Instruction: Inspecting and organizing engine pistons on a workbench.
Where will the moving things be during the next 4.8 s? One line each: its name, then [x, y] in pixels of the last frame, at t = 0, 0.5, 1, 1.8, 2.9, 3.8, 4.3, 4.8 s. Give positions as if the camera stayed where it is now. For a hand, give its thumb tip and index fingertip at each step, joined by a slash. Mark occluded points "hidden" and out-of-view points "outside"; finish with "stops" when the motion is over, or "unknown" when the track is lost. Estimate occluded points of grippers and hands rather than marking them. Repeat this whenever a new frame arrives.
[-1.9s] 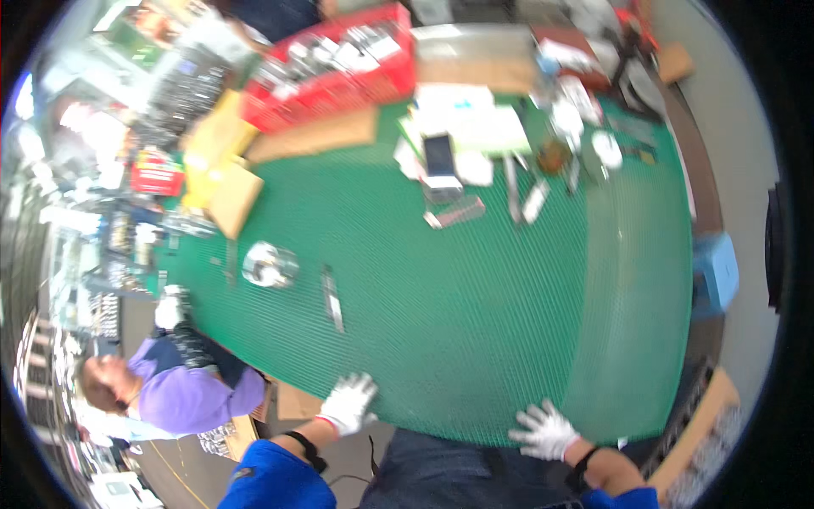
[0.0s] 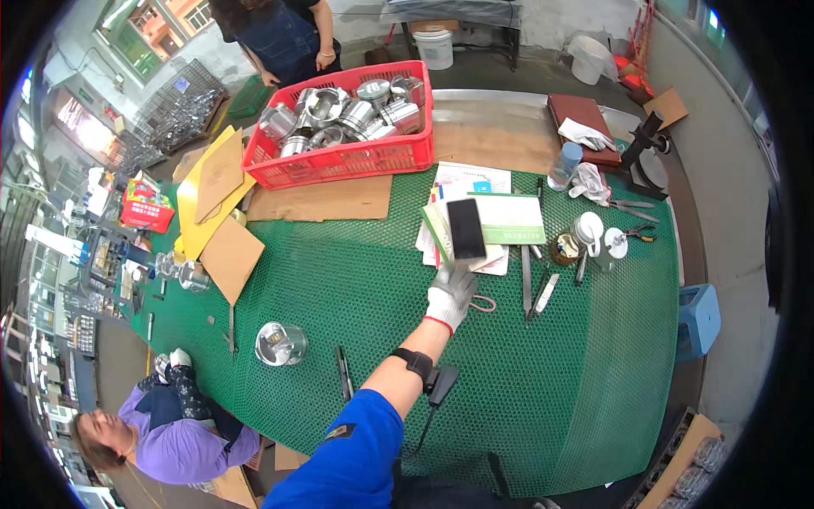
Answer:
phone with pink wrist strap: [463, 270] [436, 265] stops
left hand: [456, 286]/[460, 277] [415, 400]/[413, 389] [365, 468]/[365, 450] [351, 477]/[350, 467] [466, 506]/[459, 493] [455, 491]/[448, 481] [460, 486]/[450, 475] outside
right hand: [534, 500]/[534, 497] [527, 488]/[532, 482] [498, 483]/[504, 471] [492, 500]/[502, 493] [569, 489]/[571, 482] [567, 486]/[571, 479] [582, 475]/[587, 467] [615, 424]/[616, 419]

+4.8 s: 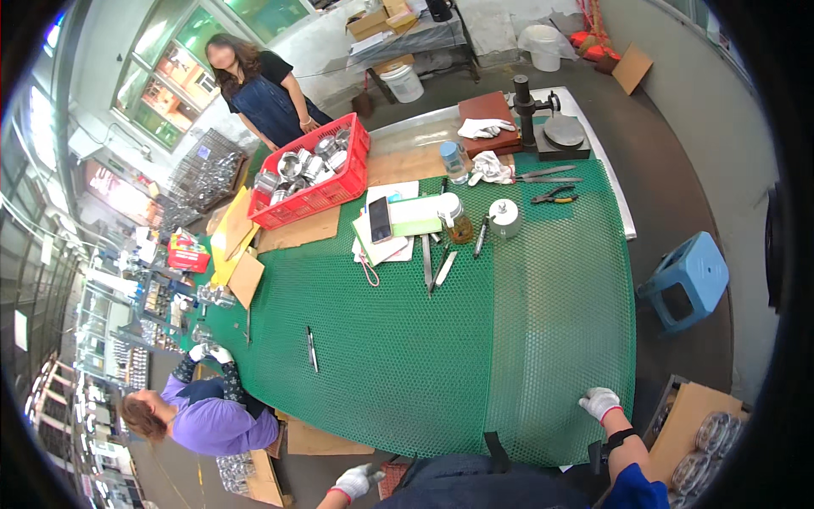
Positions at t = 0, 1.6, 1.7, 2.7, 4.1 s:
left hand: [385, 474]/[375, 466] [387, 442]/[385, 436] [387, 442]/[386, 435] [385, 467]/[382, 464] [228, 254]/[215, 228]
right hand: [579, 403]/[586, 398] [571, 443]/[580, 436] [572, 444]/[581, 437] [570, 429]/[576, 424] [512, 457]/[521, 448]

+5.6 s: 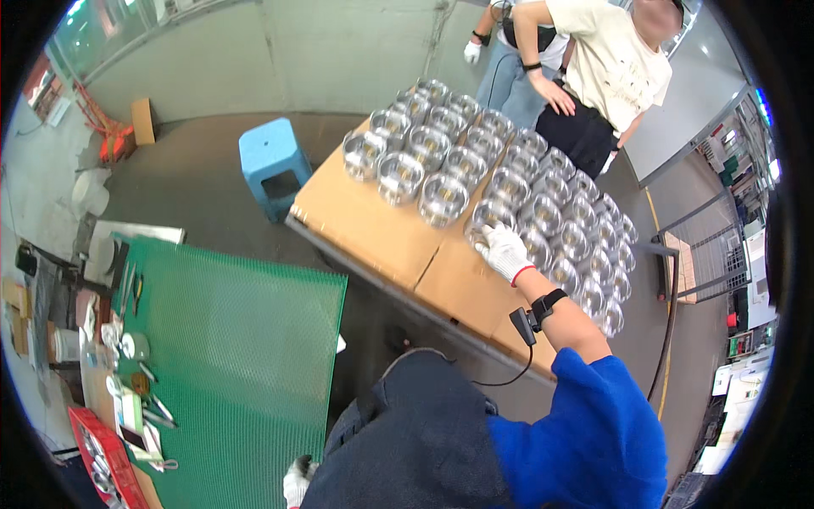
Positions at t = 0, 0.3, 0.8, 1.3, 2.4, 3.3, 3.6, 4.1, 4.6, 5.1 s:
pair of metal pistons: [499, 206] [501, 216] [494, 232] [383, 331] [167, 384] stops
pair of metal pistons: [453, 183] [453, 183] [453, 183] [453, 183] [453, 183] [453, 183] [450, 192] [432, 263] [210, 354] [188, 348]
pair of metal pistons: [537, 230] [537, 230] [537, 230] hidden hidden [535, 240] [532, 241] [533, 250] [513, 262] [239, 299]
left hand: [315, 464]/[306, 458] [336, 408]/[326, 402] [344, 435]/[334, 433] [295, 475]/[290, 473] [291, 497]/[278, 497] [448, 213]/[466, 199] [457, 196]/[455, 191] [442, 271]/[435, 253] [219, 352]/[217, 342] [190, 342]/[188, 338]
right hand: [475, 248]/[476, 229] [490, 233]/[486, 205] [495, 237]/[487, 219] [408, 331]/[392, 318] [267, 376]/[254, 372] [531, 256]/[524, 229] [527, 253]/[522, 235] [537, 249]/[529, 232] [519, 260]/[511, 245] [256, 302]/[247, 303]

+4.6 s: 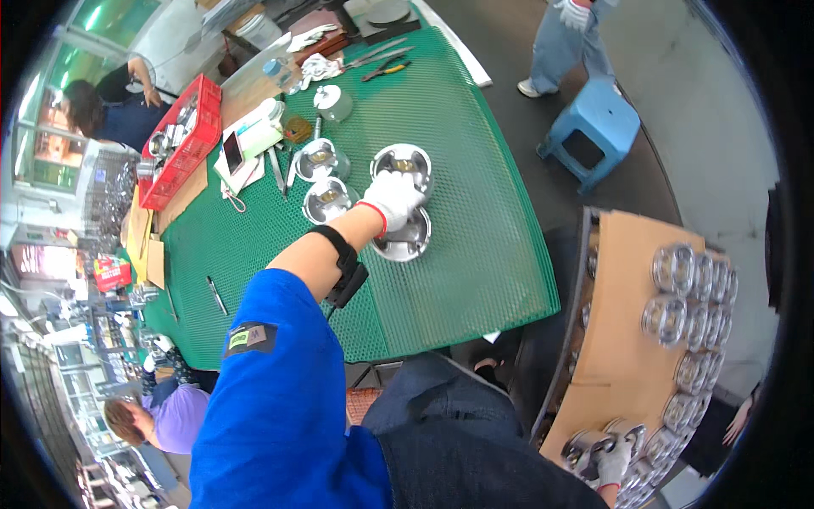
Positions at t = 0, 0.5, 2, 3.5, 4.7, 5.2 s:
pair of metal pistons: [401, 204] [380, 162] [367, 156] stops
pair of metal pistons: [603, 447] [488, 209] [422, 138] stops
pair of metal pistons: [680, 322] hidden [671, 325] [283, 244] [285, 196] [285, 196]
pair of metal pistons: [687, 272] [687, 272] [687, 272] [687, 272] [687, 272] [674, 260]
left hand: [409, 211]/[418, 201] [389, 162]/[391, 156] [369, 374]/[363, 356] [299, 195]/[306, 181] [315, 361]/[320, 346] [354, 446]/[346, 432]
right hand: [604, 450]/[617, 437] [494, 228]/[485, 216] [666, 322]/[675, 305] [292, 261]/[295, 253] [545, 385]/[553, 369] [670, 258]/[684, 240]

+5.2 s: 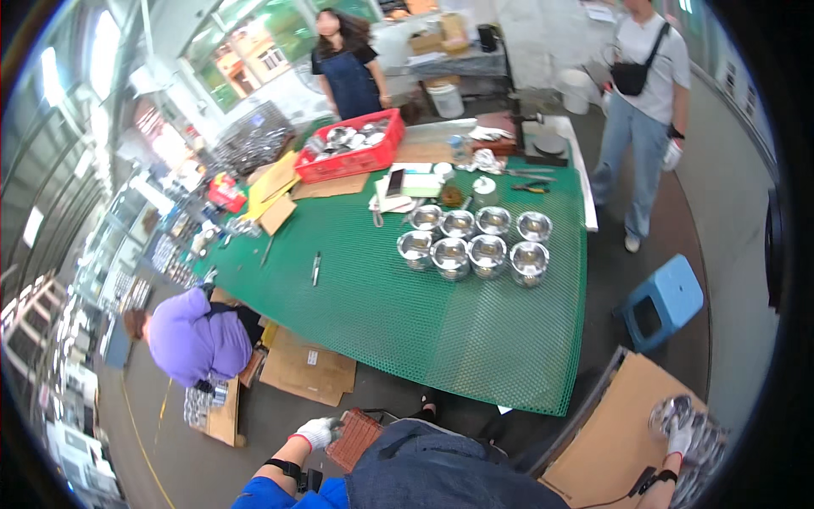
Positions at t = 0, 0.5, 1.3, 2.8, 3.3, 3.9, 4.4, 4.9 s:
pair of metal pistons: [680, 422] [687, 423] [512, 417] [393, 241] stops
left hand: [342, 435]/[343, 423] [358, 457]/[359, 449] [343, 400]/[348, 394] [290, 337]/[295, 334] [305, 332]/[309, 333] [318, 346]/[324, 347] [324, 354]/[331, 358] [332, 370]/[333, 367]
right hand: [677, 422]/[696, 409] [681, 417]/[688, 410] [503, 438]/[511, 422] [377, 299]/[379, 290] [352, 328]/[351, 326] [390, 366]/[406, 358] [391, 367]/[407, 361] [449, 401]/[464, 395]

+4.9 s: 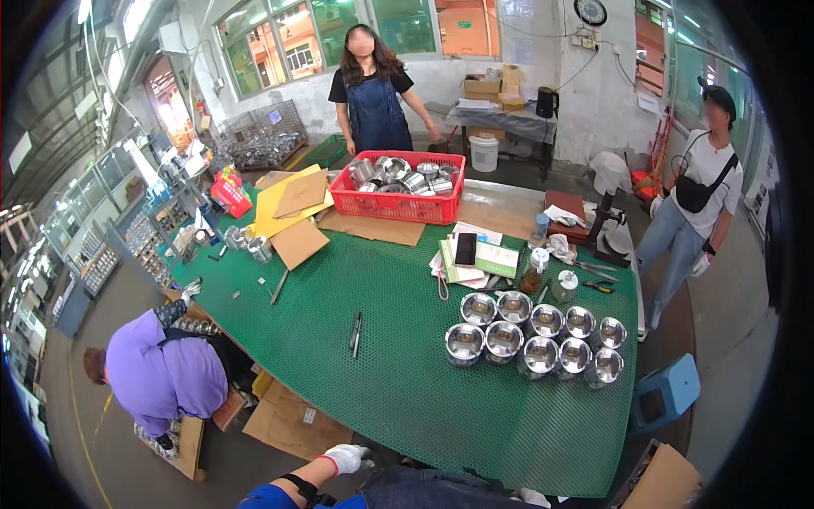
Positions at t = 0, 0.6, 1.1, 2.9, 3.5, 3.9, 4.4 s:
pair of metal pistons: hidden hidden hidden [492, 491] [520, 445] [573, 413] [599, 403]
pair of metal pistons: hidden hidden hidden hidden [593, 451] [595, 425] [580, 439]
left hand: [372, 464]/[367, 456] [423, 441]/[427, 435] [524, 497]/[535, 494] [481, 501]/[491, 494] [510, 457]/[515, 452] [562, 429]/[564, 423] [521, 447]/[537, 438]
right hand: [510, 497]/[518, 488] outside outside unknown

